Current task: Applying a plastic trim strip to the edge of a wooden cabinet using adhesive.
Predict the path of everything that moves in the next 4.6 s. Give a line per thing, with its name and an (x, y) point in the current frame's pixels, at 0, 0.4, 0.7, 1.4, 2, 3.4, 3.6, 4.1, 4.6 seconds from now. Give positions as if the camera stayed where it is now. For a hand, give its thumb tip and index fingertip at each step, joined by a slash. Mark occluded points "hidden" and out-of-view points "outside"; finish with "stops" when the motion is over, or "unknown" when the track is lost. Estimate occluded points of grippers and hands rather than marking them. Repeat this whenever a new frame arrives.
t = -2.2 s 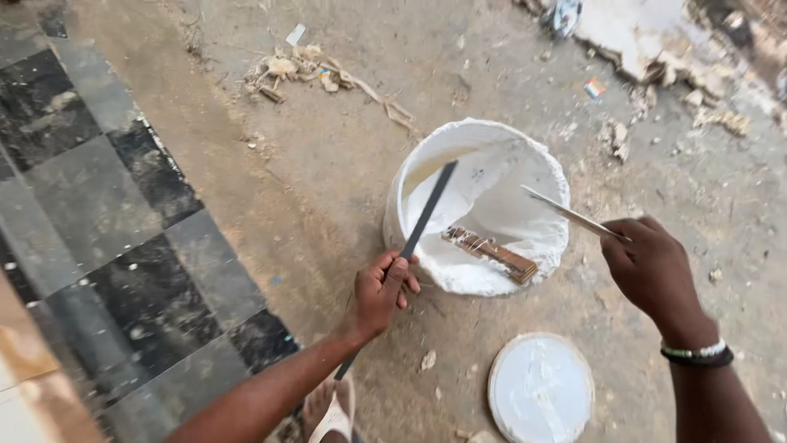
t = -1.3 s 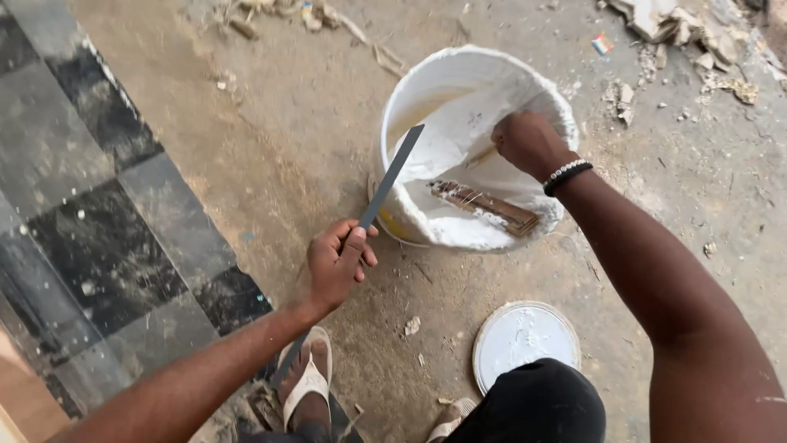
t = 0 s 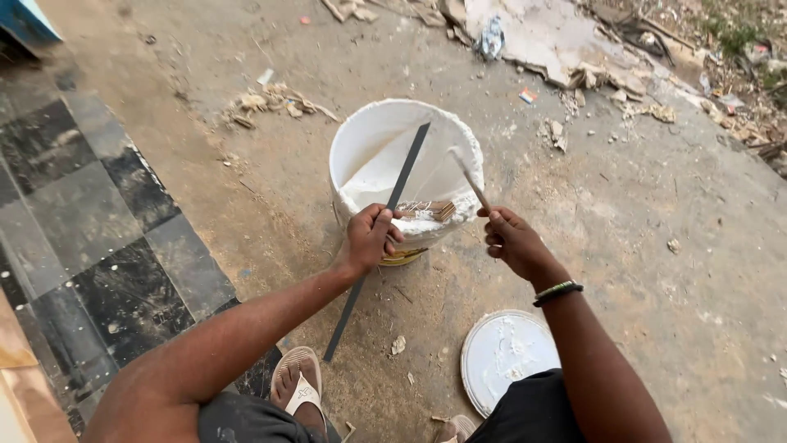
dark grey plastic trim strip: (382, 229) (375, 233) (379, 236) (392, 240) (389, 242) (390, 248) (388, 248) (388, 241) (386, 242)
wooden glue spreader stick: (473, 185) (472, 176) (469, 178) (467, 175) (489, 171) (476, 177) (495, 171) (450, 191) (456, 180)
left hand: (387, 209)/(398, 217) (378, 215)/(390, 222) (385, 217)/(396, 225) (400, 223)/(410, 233) (398, 224)/(407, 231) (403, 228)/(410, 238) (402, 229)/(409, 239) (399, 219)/(409, 229) (405, 219)/(412, 229)
right hand: (492, 213)/(479, 215) (485, 205)/(472, 216) (482, 206)/(462, 203) (485, 211)/(477, 187) (505, 203)/(506, 181) (502, 208)/(501, 183) (509, 201)/(510, 177) (468, 222)/(466, 201) (481, 213)/(475, 193)

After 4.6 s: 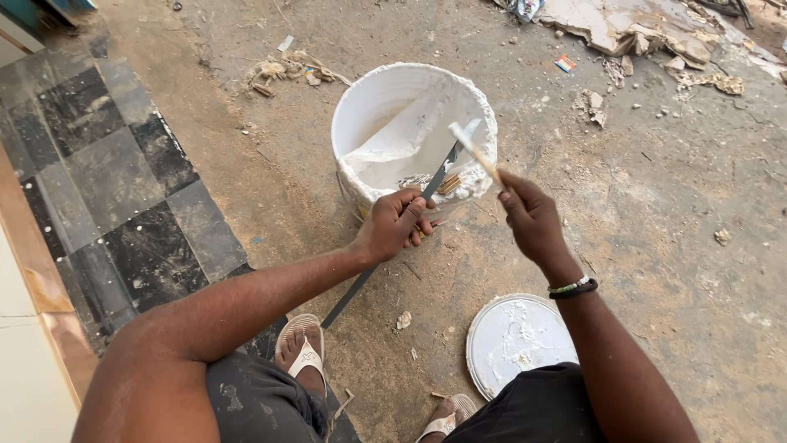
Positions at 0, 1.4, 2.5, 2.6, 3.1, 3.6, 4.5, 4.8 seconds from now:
dark grey plastic trim strip: (401, 221) (402, 193) (446, 218) (451, 218) (441, 167) (438, 171) (438, 173) (424, 166)
wooden glue spreader stick: (480, 158) (471, 163) (471, 166) (473, 166) (493, 154) (489, 149) (470, 161) (464, 175)
left hand: (421, 199)/(429, 209) (413, 174)/(422, 168) (453, 211)/(456, 200) (458, 214)/(458, 204) (432, 184)/(437, 188) (434, 182)/(440, 185) (433, 180)/(442, 181) (424, 170)/(433, 157)
right hand: (505, 194)/(500, 172) (494, 199)/(491, 182) (467, 205)/(464, 209) (468, 203)/(468, 212) (495, 196)/(493, 194) (502, 191)/(500, 165) (491, 201)/(487, 174) (483, 210)/(483, 181)

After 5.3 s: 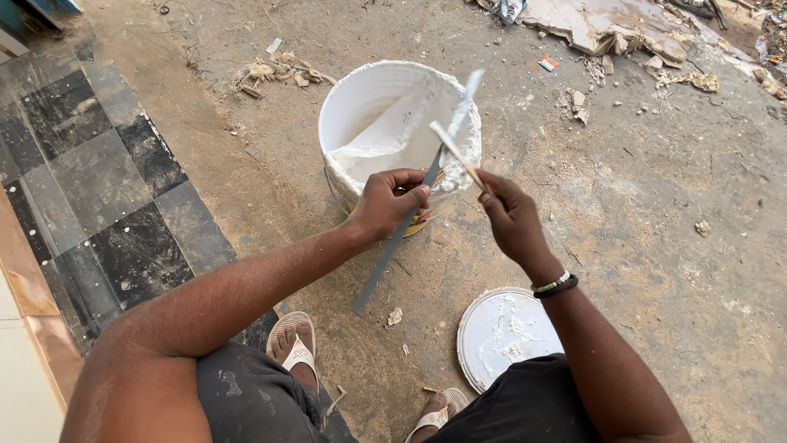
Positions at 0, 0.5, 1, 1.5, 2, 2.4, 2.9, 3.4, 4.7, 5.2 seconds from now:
dark grey plastic trim strip: (425, 186) (421, 160) (431, 170) (433, 169) (439, 152) (443, 153) (441, 122) (449, 135) (440, 97) (455, 101)
wooden glue spreader stick: (459, 156) (449, 166) (464, 152) (455, 163) (474, 149) (460, 159) (472, 151) (456, 160) (459, 169) (454, 162)
left hand: (425, 190)/(429, 180) (422, 185)/(429, 154) (433, 197)/(430, 175) (428, 188)/(438, 158) (429, 187)/(429, 171) (434, 191)/(444, 156) (427, 179)/(427, 165) (435, 186)/(440, 156) (423, 164)/(423, 144) (429, 164)/(433, 147)
right hand: (485, 195)/(480, 171) (465, 208)/(464, 180) (485, 194)/(479, 168) (465, 207)/(465, 178) (493, 192)/(486, 168) (467, 205)/(466, 177) (489, 195)/(483, 169) (465, 206)/(465, 178) (480, 207)/(476, 185) (470, 206)/(468, 177)

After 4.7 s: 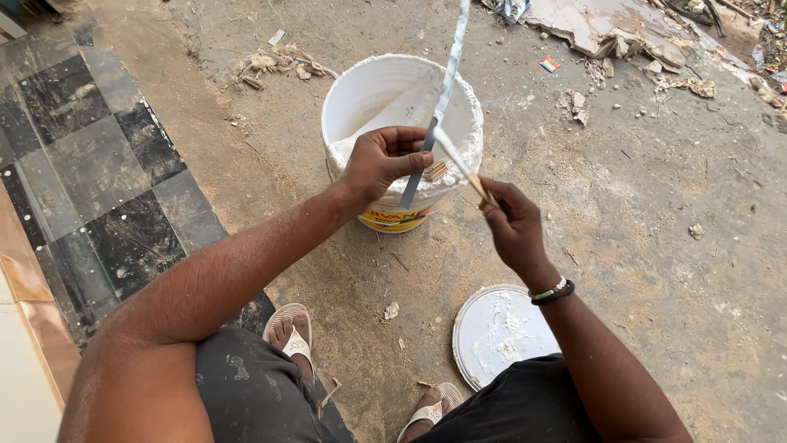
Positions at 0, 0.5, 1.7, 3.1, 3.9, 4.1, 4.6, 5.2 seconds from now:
dark grey plastic trim strip: (446, 92) (461, 97) (422, 105) (392, 97) (382, 95) (386, 97) (380, 106) (397, 109)
wooden glue spreader stick: (464, 166) (459, 159) (468, 163) (430, 200) (434, 217) (433, 219) (428, 242) (431, 198)
left hand: (428, 159)/(428, 140) (434, 160)/(438, 143) (421, 119)/(438, 118) (381, 93)/(403, 91) (368, 88)/(389, 86) (374, 91)/(397, 88) (365, 82)/(384, 82) (391, 111)/(409, 112)
right hand: (483, 205)/(479, 182) (473, 203)/(473, 175) (463, 210)/(455, 199) (451, 235)/(441, 219) (466, 232)/(443, 238) (470, 229)/(450, 251) (462, 243)/(452, 272) (465, 226)/(449, 206)

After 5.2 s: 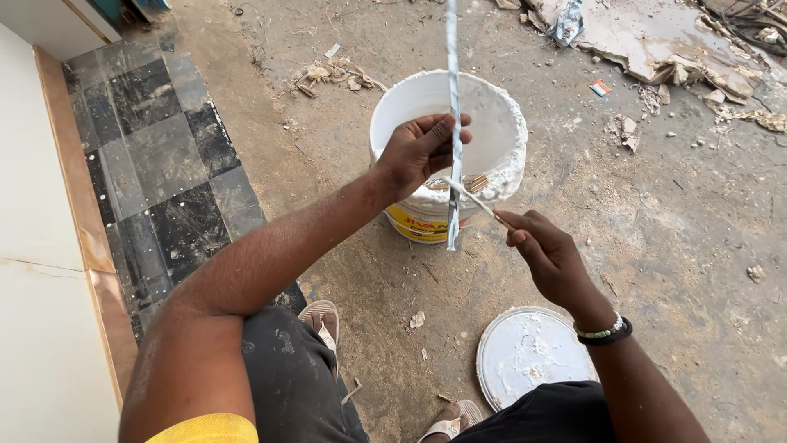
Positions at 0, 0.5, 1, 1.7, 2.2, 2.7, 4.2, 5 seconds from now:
dark grey plastic trim strip: (455, 119) (438, 116) (450, 122) (437, 119) (443, 140) (402, 138) (258, 154) (133, 136)
wooden glue spreader stick: (482, 206) (470, 244) (473, 229) (484, 225) (478, 199) (447, 217) (499, 160) hidden
left hand: (449, 122)/(465, 124) (430, 110)/(446, 112) (446, 121)/(460, 124) (431, 115)/(444, 120) (438, 133)/(451, 138) (395, 136)/(407, 142) (246, 237)/(234, 230) (218, 224)/(219, 201)
right hand: (515, 235)/(499, 215) (509, 263)/(487, 243) (507, 250)/(491, 228) (505, 252)/(491, 228) (500, 236)/(488, 221) (470, 233)/(462, 219) (481, 183)/(490, 162) (203, 195)/(184, 151)

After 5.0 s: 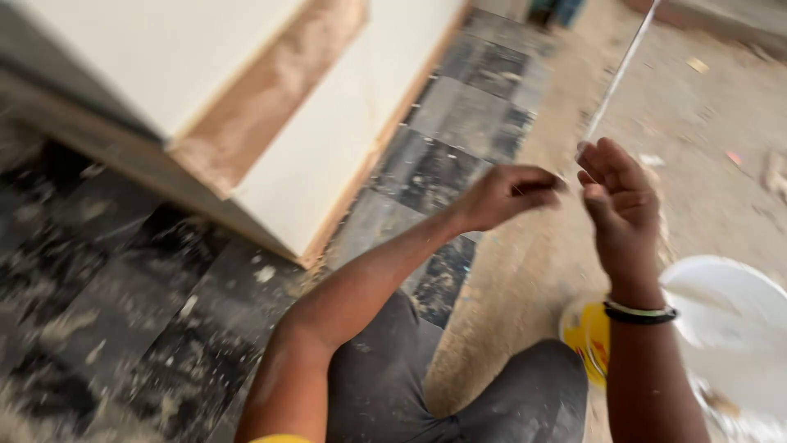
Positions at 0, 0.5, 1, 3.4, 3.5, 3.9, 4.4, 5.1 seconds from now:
dark grey plastic trim strip: (603, 108) (572, 199) (571, 211) (361, 173) (350, 180) (318, 207) (305, 192) (301, 198)
left hand: (554, 202)/(562, 186) (536, 217)/(562, 218) (343, 329)/(360, 311) unknown
right hand: (590, 183)/(608, 145) (644, 148)/(627, 150) (594, 176)/(590, 186) (310, 261)/(290, 248) (306, 260)/(278, 252) (314, 233)/(284, 236) (310, 221)/(273, 233) (309, 220)/(281, 227)

